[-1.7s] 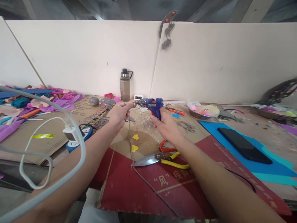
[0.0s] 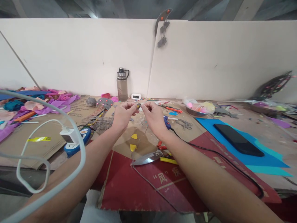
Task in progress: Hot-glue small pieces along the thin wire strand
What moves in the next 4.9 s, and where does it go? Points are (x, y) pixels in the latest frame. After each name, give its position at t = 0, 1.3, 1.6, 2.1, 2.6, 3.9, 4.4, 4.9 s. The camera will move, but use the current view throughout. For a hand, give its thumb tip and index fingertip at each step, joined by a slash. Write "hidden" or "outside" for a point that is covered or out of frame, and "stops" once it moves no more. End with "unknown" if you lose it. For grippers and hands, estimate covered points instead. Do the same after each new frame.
blue hot glue gun: (166, 122) (166, 122) (166, 122) (166, 122) (166, 122) (166, 122) (161, 120) (158, 118)
thin grey strand with small wrapped piece: (139, 108) (141, 111) (140, 111) (139, 110) (142, 111) (136, 109) (130, 110) (132, 113)
left hand: (138, 104)/(137, 107) (140, 113)/(141, 112) (138, 112)/(138, 112) (138, 108)/(137, 110) (142, 109)/(141, 110) (134, 102)/(133, 103) (127, 100)/(128, 101) (131, 102)/(131, 104)
right hand: (143, 105)/(143, 109) (144, 110)/(142, 113) (143, 110)/(142, 109) (142, 109)/(144, 114) (144, 108)/(144, 111) (139, 111)/(141, 116) (146, 116)/(148, 124) (160, 122)/(161, 122)

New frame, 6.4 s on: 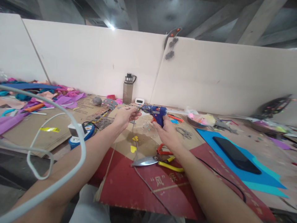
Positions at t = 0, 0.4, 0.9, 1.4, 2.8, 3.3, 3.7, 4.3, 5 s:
blue hot glue gun: (156, 112) (156, 112) (155, 113) (157, 112) (161, 123) (171, 130) stops
thin grey strand with small wrapped piece: (135, 116) (136, 116) (136, 116) (135, 116) (134, 116) (138, 112) (143, 111) (143, 112) (146, 111)
left hand: (138, 108)/(138, 110) (138, 107)/(137, 109) (139, 108)/(137, 110) (138, 108)/(136, 109) (137, 107)/(136, 109) (139, 109)/(140, 109) (142, 109)/(141, 110) (143, 109)/(142, 110) (147, 110)/(146, 111)
right hand: (154, 121)/(154, 115) (154, 122)/(154, 115) (154, 122)/(153, 115) (155, 121)/(155, 115) (162, 126)/(165, 128) (140, 115)/(145, 109) (145, 111)/(146, 112) (147, 110)/(146, 114) (148, 110)/(147, 111)

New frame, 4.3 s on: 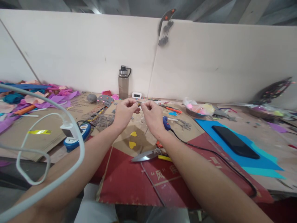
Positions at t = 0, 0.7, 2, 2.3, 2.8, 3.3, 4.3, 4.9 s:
left hand: (139, 103)/(138, 105) (143, 105)/(142, 105) (143, 105)/(140, 108) (143, 106)/(141, 109) (143, 107)/(142, 110) (141, 105)/(139, 109) (142, 106)/(140, 107) (142, 104)/(141, 106)

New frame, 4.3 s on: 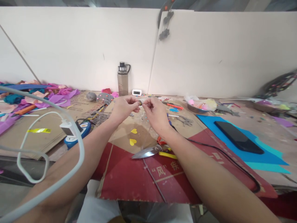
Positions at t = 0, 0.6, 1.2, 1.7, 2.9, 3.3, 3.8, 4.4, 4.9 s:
blue hot glue gun: (168, 120) (168, 120) (168, 120) (158, 115) (151, 100) stops
thin grey strand with small wrapped piece: (141, 105) (141, 104) (130, 103) (129, 102) (128, 106) stops
left hand: (141, 103)/(140, 104) (141, 101)/(140, 102) (130, 93)/(130, 96) (131, 93)/(131, 96) (132, 97)/(130, 100) (133, 98)/(131, 100) stops
right hand: (146, 105)/(145, 105) (145, 103)/(144, 108) (136, 118)/(141, 123) (160, 118)/(165, 121) (150, 112)/(149, 106) stops

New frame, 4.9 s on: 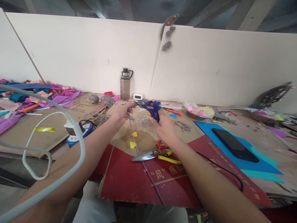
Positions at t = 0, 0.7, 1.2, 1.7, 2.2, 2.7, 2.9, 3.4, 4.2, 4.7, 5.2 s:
blue hot glue gun: (152, 107) (159, 116) (166, 123) (166, 123) (166, 123) (166, 123) (166, 123) (166, 123) (166, 123) (166, 123) (162, 114)
thin grey strand with small wrapped piece: (130, 110) (131, 109) (139, 104) (140, 105) (140, 105) (144, 106) (144, 109) (141, 109) (126, 106) (126, 104) (131, 109)
left hand: (136, 103)/(134, 105) (137, 101)/(136, 103) (136, 102)/(137, 102) (140, 102)/(139, 104) (140, 103)/(140, 105) (143, 102)/(143, 105) (144, 107)/(144, 109) (140, 108)/(139, 109) (128, 96)/(126, 98) (126, 94)/(125, 96) (133, 100)/(131, 103)
right hand: (151, 117)/(151, 109) (159, 120)/(164, 120) (138, 103)/(143, 103) (143, 104)/(143, 108) (143, 104)/(143, 109) (148, 106)/(147, 109) (147, 108)/(147, 110) (144, 110)/(144, 109) (126, 124)/(120, 128) (156, 109)/(155, 116) unknown

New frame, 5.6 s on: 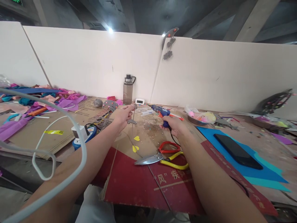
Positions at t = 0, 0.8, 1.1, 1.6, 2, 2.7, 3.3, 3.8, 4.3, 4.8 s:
blue hot glue gun: (162, 112) (156, 106) (153, 107) (154, 107) (153, 107) (152, 108) (151, 108) (151, 108) (159, 114) (168, 124)
thin grey strand with small wrapped piece: (134, 113) (134, 110) (134, 110) (136, 110) (136, 107) (136, 111) (135, 111) (135, 111) (135, 111) (144, 113)
left hand: (137, 106)/(133, 109) (134, 104)/(133, 105) (135, 103)/(133, 105) (137, 104)/(135, 106) (136, 103)/(135, 106) (136, 103)/(135, 107) (136, 103)/(135, 107) (136, 103)/(135, 107) (137, 104)/(135, 105) (145, 111)/(142, 112)
right hand: (162, 119)/(164, 119) (154, 116)/(153, 113) (153, 117)/(151, 113) (153, 117)/(151, 113) (152, 117)/(151, 113) (152, 117)/(150, 115) (152, 117)/(151, 110) (151, 117)/(150, 110) (157, 120)/(160, 120) (146, 115)/(152, 110)

